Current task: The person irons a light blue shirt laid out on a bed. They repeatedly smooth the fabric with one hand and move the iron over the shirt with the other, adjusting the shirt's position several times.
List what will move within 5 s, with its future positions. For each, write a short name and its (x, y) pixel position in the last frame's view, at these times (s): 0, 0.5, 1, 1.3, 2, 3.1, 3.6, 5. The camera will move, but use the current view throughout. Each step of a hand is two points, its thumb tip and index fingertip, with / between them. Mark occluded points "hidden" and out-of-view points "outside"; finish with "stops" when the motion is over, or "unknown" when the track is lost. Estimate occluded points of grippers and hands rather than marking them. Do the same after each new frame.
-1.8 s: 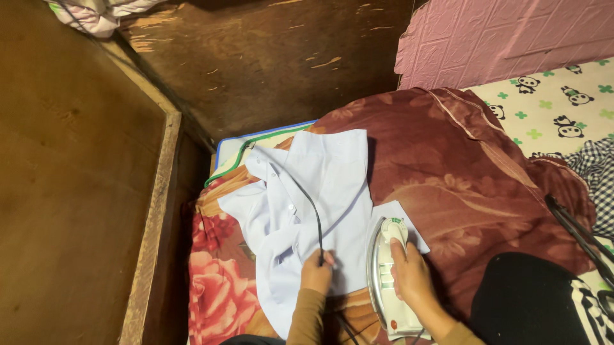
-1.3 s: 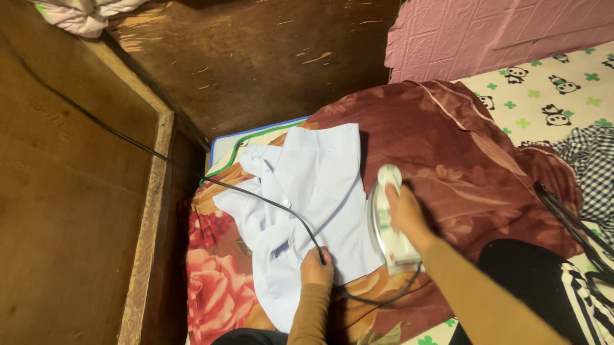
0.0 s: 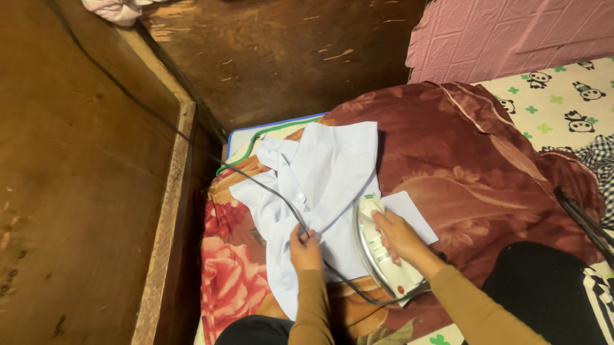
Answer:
white corded clothes iron: (386, 251) (382, 271) (379, 269) (374, 271) (372, 296) (343, 259) (350, 268) (360, 252)
left hand: (311, 236)/(302, 224) (309, 208)/(309, 200) (310, 219)/(306, 213) (305, 233)/(299, 227) (304, 240)/(300, 241) (281, 250)/(271, 243) (289, 251)/(289, 244) (289, 254)/(284, 256)
right hand: (376, 216)/(380, 232) (371, 241)/(373, 258) (367, 241)/(367, 252) (356, 243)/(355, 256) (353, 272)/(354, 280) (323, 235)/(324, 239) (329, 243)/(334, 249) (344, 218)/(350, 229)

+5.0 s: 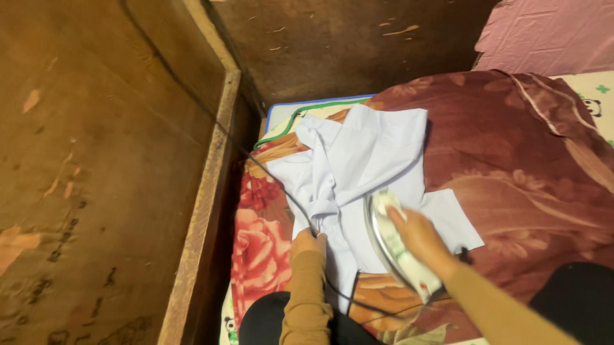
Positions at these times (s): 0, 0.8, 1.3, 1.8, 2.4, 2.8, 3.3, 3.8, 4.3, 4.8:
white corded clothes iron: (401, 245) (375, 243) (383, 256) (413, 255) (434, 266) (441, 214) (446, 228) (433, 270) (386, 243) (461, 238)
left hand: (323, 235)/(317, 237) (321, 233)/(317, 233) (318, 235)/(316, 234) (317, 236)/(315, 235) (318, 235)/(316, 234) (323, 234)/(317, 236) (325, 234)/(319, 235) (325, 231)/(319, 233) (322, 234)/(318, 231) (346, 223)/(335, 208)
right hand: (389, 207)/(392, 220) (360, 212)/(364, 228) (367, 222)/(370, 232) (405, 215)/(406, 225) (437, 227)/(437, 238) (445, 178)/(445, 199) (450, 194)/(450, 212) (423, 237)/(417, 243) (369, 214)/(368, 226) (457, 203)/(462, 216)

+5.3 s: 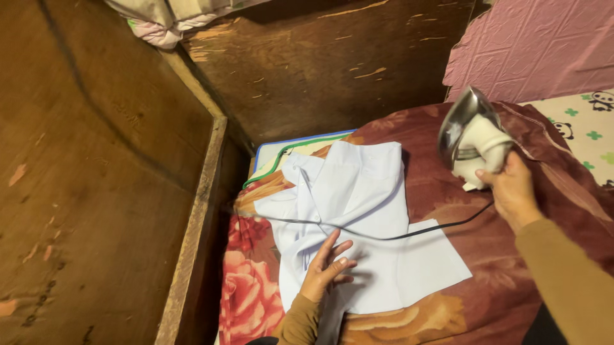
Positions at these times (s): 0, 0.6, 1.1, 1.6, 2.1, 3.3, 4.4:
white corded clothes iron: (474, 140) (494, 161) (494, 161) (494, 161) (494, 161) (494, 161) (472, 200)
light blue shirt: (343, 228) (343, 228) (314, 229) (224, 251) (330, 250) (329, 244) (323, 233)
left hand: (344, 258)/(335, 231) (351, 304)/(356, 305) (259, 266)/(265, 267) (260, 155)/(254, 160) (385, 291)/(378, 282) (391, 302)/(378, 288) (371, 171)/(367, 156)
right hand: (477, 171)/(488, 147) (489, 206)/(509, 186) (356, 287)/(345, 274) (350, 275)/(339, 278) (434, 252)/(435, 251) (453, 229)/(462, 237) (473, 206)/(481, 212)

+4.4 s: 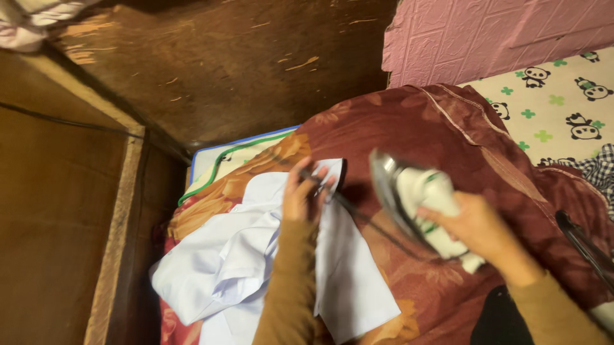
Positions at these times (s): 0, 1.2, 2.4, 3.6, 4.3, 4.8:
white corded clothes iron: (422, 206) (380, 286) (312, 274) (385, 269) (382, 273) (358, 309)
left hand: (313, 179)/(309, 161) (295, 278)/(281, 257) (293, 303)/(305, 306) (318, 304)/(312, 304) (291, 294)/(287, 304) (296, 305)/(298, 316)
right hand: (423, 212)/(432, 216) (351, 255)/(356, 251) (290, 266)/(306, 256) (382, 275)/(371, 266) (380, 276)/(373, 275) (365, 309)/(354, 302)

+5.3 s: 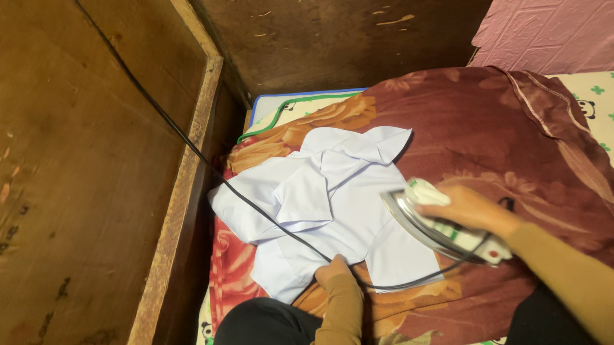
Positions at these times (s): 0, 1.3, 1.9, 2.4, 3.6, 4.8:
white corded clothes iron: (443, 224) (404, 253) (393, 217) (442, 241) (560, 126) (562, 135)
light blue shirt: (324, 211) (317, 210) (322, 213) (320, 212) (332, 213) (341, 184)
left hand: (339, 258)/(340, 263) (338, 258)/(337, 261) (335, 257)/(335, 261) (334, 265)/(330, 266) (421, 289)/(431, 269) outside
right hand: (422, 211)/(429, 210) (376, 241)/(387, 240) (368, 202)/(380, 196) (439, 249)/(424, 238) (545, 147)/(553, 143) (408, 226)/(405, 193)

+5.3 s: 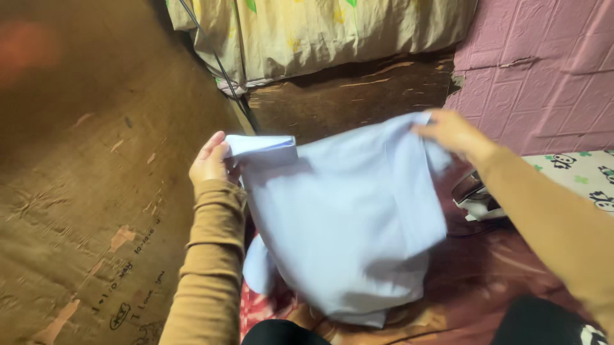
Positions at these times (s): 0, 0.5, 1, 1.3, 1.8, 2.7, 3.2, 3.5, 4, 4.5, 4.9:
light blue shirt: (345, 216) (354, 179) (382, 256) (384, 251) (380, 254) (372, 252) (370, 251) (374, 255) (377, 256) (372, 265) (373, 266)
left hand: (220, 137)/(217, 125) (213, 217)/(228, 208) (321, 300)/(319, 293) (351, 239)/(352, 233) (350, 233)/(339, 226) (335, 222)/(322, 221) (337, 224)/(323, 220) (347, 235)/(335, 227) (330, 269)/(331, 255) (299, 299)/(304, 295) (303, 258)/(282, 250)
right hand: (420, 126)/(417, 120) (466, 150)/(441, 139) (460, 315)/(442, 306) (422, 218)/(419, 212) (400, 222)/(398, 215) (417, 200)/(410, 188) (426, 199)/(424, 193) (420, 220)/(427, 201) (442, 266)/(450, 259) (445, 278)/(447, 278) (437, 260)/(450, 263)

